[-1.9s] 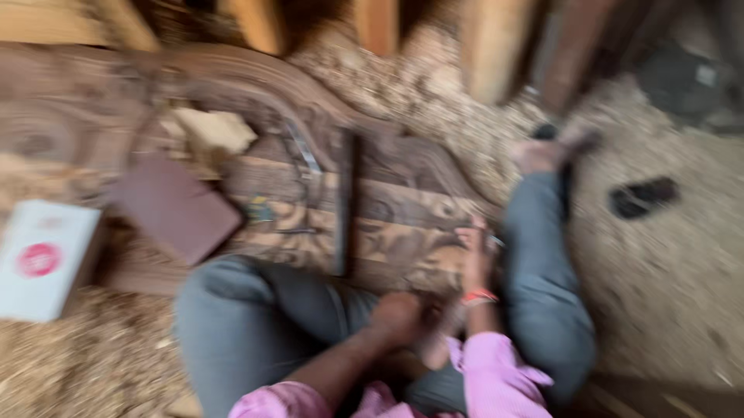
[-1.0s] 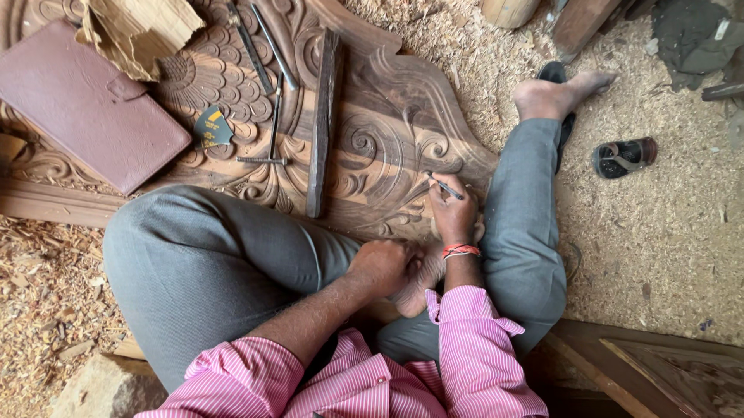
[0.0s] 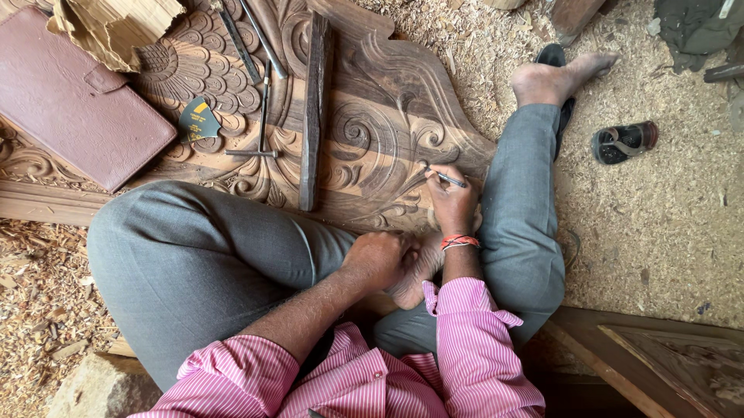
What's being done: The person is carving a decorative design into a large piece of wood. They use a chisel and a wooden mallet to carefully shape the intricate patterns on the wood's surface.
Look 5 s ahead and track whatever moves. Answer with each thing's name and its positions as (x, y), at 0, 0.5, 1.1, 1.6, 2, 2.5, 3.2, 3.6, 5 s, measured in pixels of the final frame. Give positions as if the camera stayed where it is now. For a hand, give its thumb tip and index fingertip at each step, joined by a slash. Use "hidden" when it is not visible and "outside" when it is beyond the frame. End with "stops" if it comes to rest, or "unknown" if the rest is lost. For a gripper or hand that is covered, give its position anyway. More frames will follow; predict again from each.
slim grey-blue pen: (446, 178) (444, 183) (444, 181) (467, 179) (489, 165) (473, 156) (477, 165) (463, 172) (491, 166)
left hand: (414, 256)/(412, 247) (414, 256)/(411, 247) (410, 257)/(409, 247) (385, 240)/(391, 215) (397, 197)/(393, 148) (390, 195)/(386, 149) (394, 199)/(390, 152) stops
right hand: (431, 174)/(434, 170) (425, 178)/(425, 174) (426, 175)/(427, 171) (452, 164)/(451, 158) (474, 151)/(474, 146) (458, 148)/(458, 142) (461, 158)/(460, 155) (445, 166)/(444, 163) (475, 157)/(475, 153)

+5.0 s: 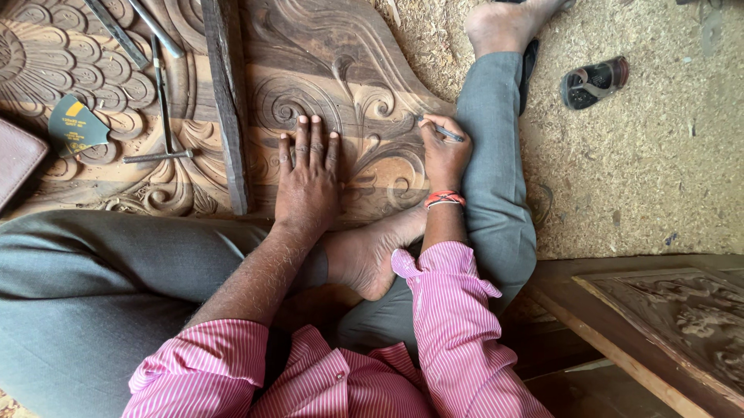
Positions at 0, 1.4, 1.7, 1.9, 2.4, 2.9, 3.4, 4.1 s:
slim grey-blue pen: (442, 130) (434, 130) (434, 132) (435, 133) (431, 138) (415, 145) (477, 133) (616, 242)
left hand: (340, 182)/(332, 131) (351, 183)/(336, 129) (350, 182)/(335, 128) (349, 183)/(335, 129) (353, 183)/(335, 128) (354, 188)/(335, 130) (337, 168)/(329, 116) (343, 162)/(339, 103)
right hand: (425, 122)/(425, 117) (416, 123)/(417, 116) (418, 123)/(418, 118) (419, 125)/(417, 122) (412, 131)/(410, 128) (399, 143)/(398, 139) (469, 123)/(466, 115) (613, 224)/(618, 208)

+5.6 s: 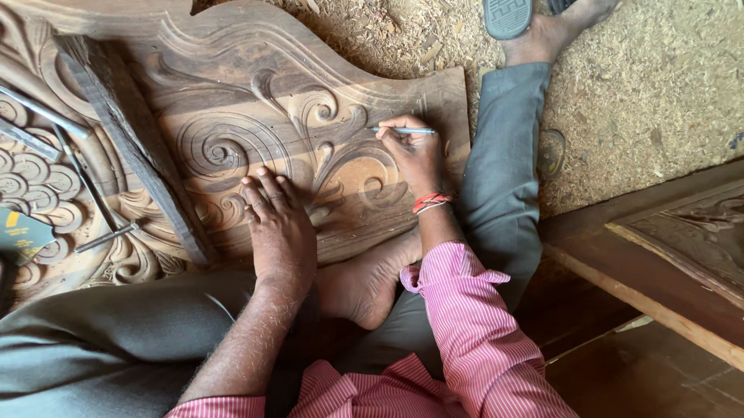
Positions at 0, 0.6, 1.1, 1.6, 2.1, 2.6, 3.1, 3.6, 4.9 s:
slim grey-blue pen: (406, 130) (405, 130) (417, 130) (424, 132) (426, 133) (428, 136) (413, 131) stops
right hand: (383, 132)/(382, 127) (382, 133)/(382, 127) (393, 129)/(393, 124) (401, 131)/(402, 128) (405, 132)/(406, 127) (405, 135)/(404, 132) (389, 131)/(388, 123) (387, 132)/(385, 125) (383, 134)/(382, 129)

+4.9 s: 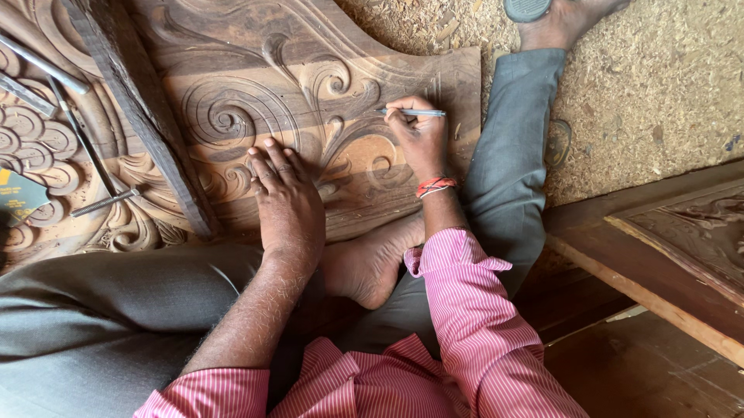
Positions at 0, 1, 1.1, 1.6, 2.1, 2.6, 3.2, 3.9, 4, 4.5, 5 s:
slim grey-blue pen: (415, 113) (479, 148) (468, 148) (411, 135) (414, 126) (386, 107) (412, 118) (437, 132) (436, 131) (371, 147) (357, 159)
left hand: (303, 193)/(283, 147) (309, 185)/(286, 138) (307, 183)/(286, 135) (334, 228)/(302, 196) (331, 178)/(313, 146) (320, 164)/(302, 122) (318, 173)/(300, 131) (332, 224)/(312, 191) (338, 228)/(313, 195) (343, 224)/(320, 200) (344, 225)/(321, 199)
right hand: (391, 113)/(390, 108) (463, 136)/(458, 131) (453, 139)/(451, 136) (391, 132)/(392, 125) (387, 116)/(387, 110) (366, 64)/(366, 58) (393, 99)/(393, 93) (418, 132)/(418, 126) (419, 127)/(417, 121) (357, 150)/(356, 139) (344, 162)/(342, 155)

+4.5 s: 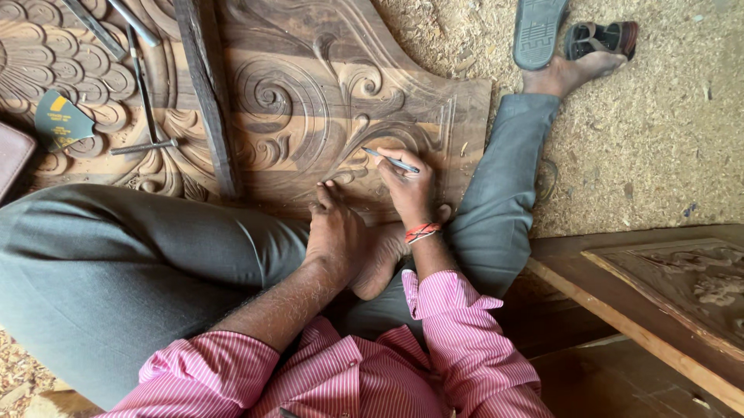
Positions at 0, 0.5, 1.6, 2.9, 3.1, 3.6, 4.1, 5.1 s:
slim grey-blue pen: (392, 160) (379, 168) (403, 152) (436, 162) (437, 167) (439, 176) stops
left hand: (355, 228)/(336, 202) (356, 228)/(337, 202) (353, 229)/(335, 207) (347, 229)/(339, 201) (348, 230)/(340, 206) (350, 234)/(341, 219) (353, 226)/(345, 202) (345, 231)/(338, 228)
right hand: (378, 161)/(379, 151) (366, 169)/(365, 162) (389, 149)/(391, 140) (426, 158)/(430, 151) (429, 162)/(431, 154) (430, 173)/(433, 167) (423, 179)/(425, 174) (413, 172)/(413, 167)

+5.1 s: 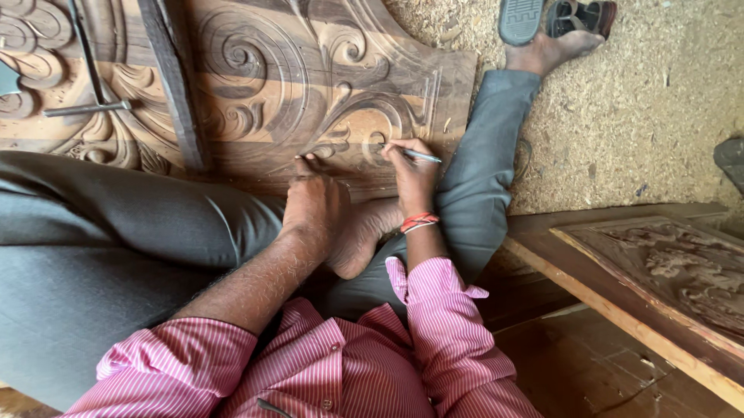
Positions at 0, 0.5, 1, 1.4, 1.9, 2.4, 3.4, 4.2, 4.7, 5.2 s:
left hand: (322, 208)/(315, 205) (322, 208)/(315, 201) (323, 207)/(313, 205) (322, 206)/(311, 200) (323, 207)/(312, 201) (322, 209)/(310, 199) (326, 206)/(316, 188) (323, 209)/(310, 206) (325, 209)/(315, 203) (322, 210)/(313, 209)

